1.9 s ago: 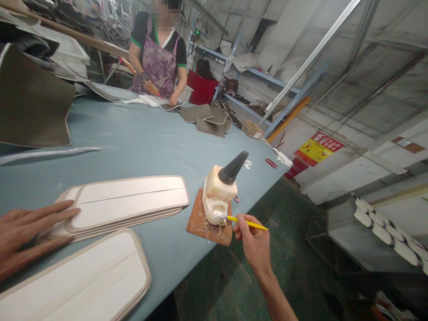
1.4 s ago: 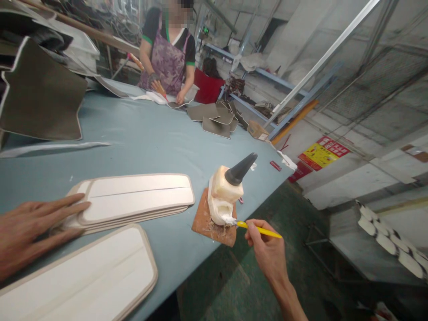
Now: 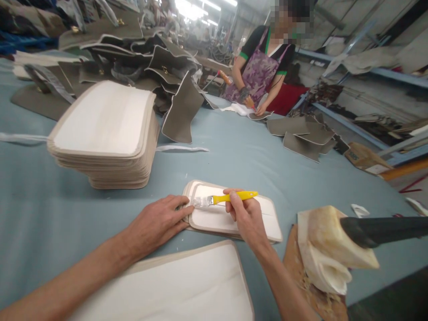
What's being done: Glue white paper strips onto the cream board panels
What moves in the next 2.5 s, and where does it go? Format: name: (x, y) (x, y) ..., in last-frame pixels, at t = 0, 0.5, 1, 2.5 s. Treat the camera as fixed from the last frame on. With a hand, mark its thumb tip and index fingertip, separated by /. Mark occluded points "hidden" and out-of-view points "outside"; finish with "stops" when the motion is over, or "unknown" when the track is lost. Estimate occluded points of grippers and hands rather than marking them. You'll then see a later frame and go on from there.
yellow-handled glue brush: (225, 198) (256, 202) (303, 211) (425, 309)
left hand: (188, 220)/(194, 212) (188, 222)/(194, 211) (180, 218)/(192, 209) (194, 216)/(190, 197)
right hand: (231, 190)/(222, 199) (261, 195)/(259, 215) (302, 204)/(305, 224) outside/(408, 295)

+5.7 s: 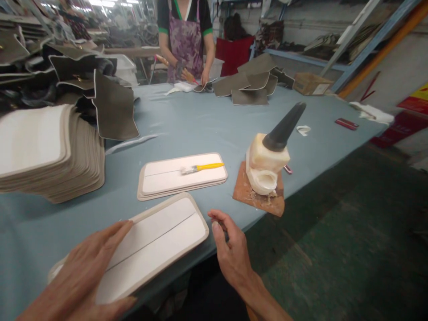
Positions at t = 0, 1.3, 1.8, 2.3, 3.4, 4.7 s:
cream board panel: (144, 246) (142, 260) stops
left hand: (124, 282)/(130, 225) outside/(32, 280) unknown

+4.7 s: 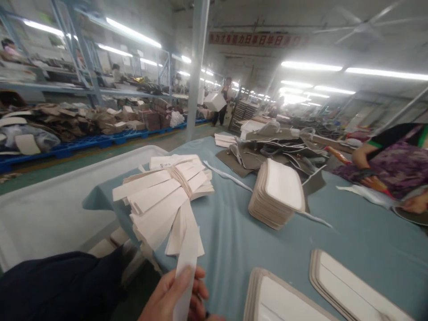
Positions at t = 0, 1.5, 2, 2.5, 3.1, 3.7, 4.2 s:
white paper strip: (185, 276) outside outside outside outside outside outside

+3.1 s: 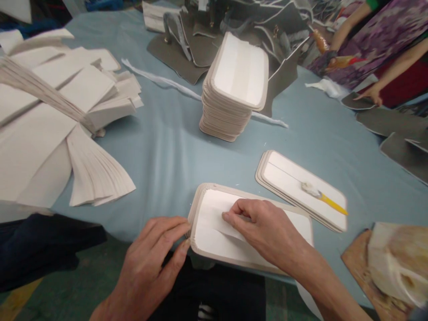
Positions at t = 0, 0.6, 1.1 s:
left hand: (183, 237)/(191, 229) (187, 232)/(192, 209) (188, 233)/(195, 213)

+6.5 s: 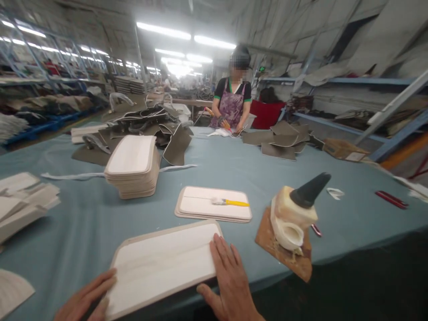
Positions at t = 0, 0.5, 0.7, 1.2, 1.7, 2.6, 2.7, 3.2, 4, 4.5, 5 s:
yellow-handled glue brush: (230, 202) (230, 202) (230, 202) (231, 202) (219, 191) (220, 190) (231, 191) (258, 193) (239, 200) (231, 199) (232, 199)
right hand: (199, 285)/(211, 243) (235, 212)/(236, 199) (235, 209)/(233, 201) (236, 205)/(235, 204) (220, 191)/(223, 195) (220, 187)/(221, 194) (231, 189)/(232, 195) (256, 192)/(256, 197) (247, 198)/(242, 203) (244, 199)/(238, 203) (244, 201)/(238, 204)

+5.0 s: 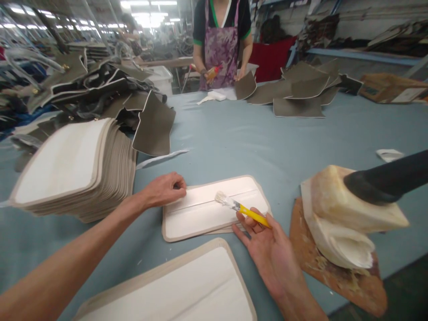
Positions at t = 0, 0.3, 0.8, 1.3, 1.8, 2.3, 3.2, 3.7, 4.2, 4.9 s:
yellow-handled glue brush: (243, 210) (246, 212) (244, 214) (249, 212) (256, 205) (246, 199) (220, 184) (222, 187) (226, 202) (221, 213)
cream board panel: (215, 207) (217, 207) (220, 204) (222, 202) (225, 201) (221, 196) (215, 187) (216, 180) (212, 164) (190, 186)
left hand: (184, 192)/(182, 192) (165, 198)/(165, 201) (168, 203)/(166, 207) (191, 224)/(188, 189) (198, 231)/(200, 191) (198, 236)/(196, 190) (172, 208)/(168, 218) (174, 197)/(175, 201) (173, 168)/(173, 171) (114, 230)/(111, 218)
right hand: (265, 210)/(254, 211) (269, 212)/(256, 213) (266, 214)/(255, 214) (272, 212)/(261, 213) (285, 210)/(269, 208) (275, 201)/(259, 200) (241, 189)/(232, 188) (244, 187)/(234, 189) (238, 191)/(231, 196) (272, 204)/(262, 205)

